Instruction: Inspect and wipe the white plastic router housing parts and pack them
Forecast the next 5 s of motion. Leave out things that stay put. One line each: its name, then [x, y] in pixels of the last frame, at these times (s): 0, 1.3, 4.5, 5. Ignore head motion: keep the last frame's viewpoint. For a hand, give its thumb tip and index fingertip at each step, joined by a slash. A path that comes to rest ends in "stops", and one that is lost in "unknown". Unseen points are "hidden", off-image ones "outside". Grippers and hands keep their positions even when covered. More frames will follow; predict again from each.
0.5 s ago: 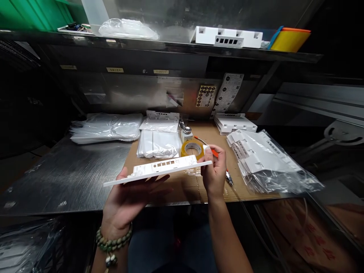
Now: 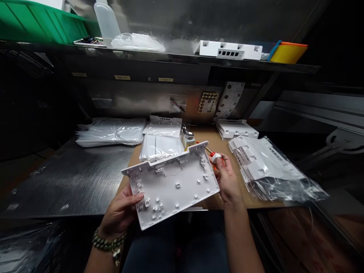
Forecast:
white plastic router housing: [173, 186] [165, 205] [94, 254] outside
orange air blow gun: [212, 158] [212, 158] [163, 260] [167, 251]
small white wipe: [216, 158] [224, 169] [193, 155] [193, 155]
left hand: [146, 192]/[148, 173] [131, 207]/[140, 192] [81, 261]/[81, 259] outside
right hand: [218, 157]/[217, 156] [223, 172]/[227, 168] [169, 271]/[174, 266] [172, 263]/[174, 258]

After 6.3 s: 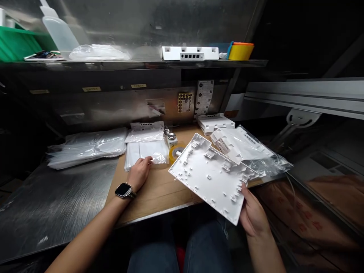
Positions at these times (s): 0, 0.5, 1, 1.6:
white plastic router housing: [212, 177] [211, 176] [186, 173] [172, 169]
left hand: [152, 164]/[153, 161] [150, 158]/[144, 155] [153, 157]/[150, 155] [139, 142]/[147, 137]
right hand: [240, 182]/[232, 178] [235, 181]/[229, 178] [204, 182]/[201, 178] [184, 181]/[183, 177]

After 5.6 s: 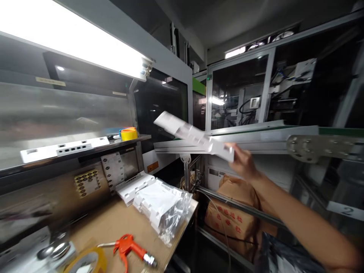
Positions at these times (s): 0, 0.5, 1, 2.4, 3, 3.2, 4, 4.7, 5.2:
white plastic router housing: [193, 136] outside outside outside outside outside outside outside outside
right hand: [223, 154]/[219, 146] outside outside unknown

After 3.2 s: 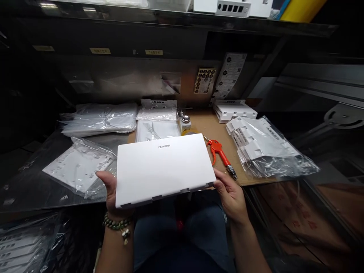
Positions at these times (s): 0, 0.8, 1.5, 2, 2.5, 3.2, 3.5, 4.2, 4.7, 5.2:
white plastic router housing: [164, 169] [168, 180] [178, 176] [177, 174] [182, 172] [118, 165] [124, 164] [127, 151] [140, 154] [142, 157]
small white wipe: [191, 139] [191, 139] [191, 139] [191, 139] [191, 139] [190, 138] [193, 122] [186, 119] [139, 183] [141, 197]
left hand: [95, 170]/[141, 158] [143, 178]/[144, 174] [153, 185]/[157, 182] [142, 179]/[142, 171] [115, 168]/[132, 164] [66, 176]/[85, 158] [81, 170]/[99, 154] [93, 158]/[109, 144] [103, 154]/[125, 140] [108, 154]/[132, 140]
right hand: [213, 181]/[209, 168] [217, 175]/[214, 163] [218, 176]/[217, 169] [214, 176]/[213, 171] [215, 177]/[216, 172] [190, 138]/[191, 138] [190, 123]/[191, 121] [187, 117]/[186, 118] [140, 185]/[134, 180] [143, 197]/[137, 196]

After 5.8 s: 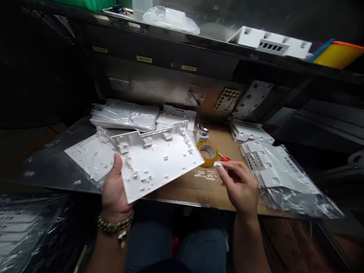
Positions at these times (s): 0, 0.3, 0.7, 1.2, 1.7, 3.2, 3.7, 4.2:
white plastic router housing: [158, 160] [156, 165] [155, 168] [165, 188] [176, 186] [76, 246] [66, 260] [102, 221]
orange air blow gun: [225, 160] [225, 160] [225, 160] [225, 160] [225, 160] hidden hidden [177, 245]
small white wipe: [217, 165] [210, 166] [210, 166] [213, 152] [227, 150] [205, 153] stops
left hand: [121, 156]/[139, 146] [117, 158]/[135, 146] [116, 159]/[131, 154] [126, 172]/[149, 162] [144, 170]/[164, 162] [30, 242]/[49, 216] [53, 260]/[46, 255] [99, 227]/[100, 226]
right hand: [216, 169]/[214, 165] [212, 170]/[208, 167] [215, 170]/[211, 166] [216, 154]/[212, 151] [228, 154]/[227, 150] unknown

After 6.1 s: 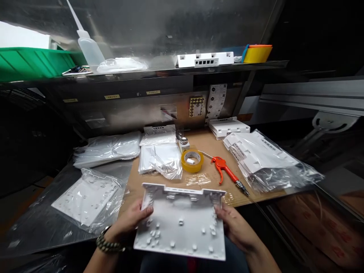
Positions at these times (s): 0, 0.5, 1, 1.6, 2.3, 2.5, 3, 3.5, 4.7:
white plastic router housing: [181, 221] [233, 191] [234, 190] [210, 185] [197, 176] [197, 178] [191, 180] [182, 178] [198, 175]
left hand: [155, 205]/[158, 206] [167, 173]/[163, 170] [162, 165]/[158, 161] [163, 162]/[163, 164] [164, 154]/[162, 154] [168, 159]/[165, 157] [168, 159]/[167, 158] unknown
right hand: [215, 207]/[203, 208] [264, 201]/[255, 193] [264, 200]/[257, 192] [232, 202]/[226, 196] [211, 197]/[209, 189] [211, 202]/[210, 192] [206, 205]/[205, 191] [196, 199]/[195, 183] [207, 203]/[209, 192]

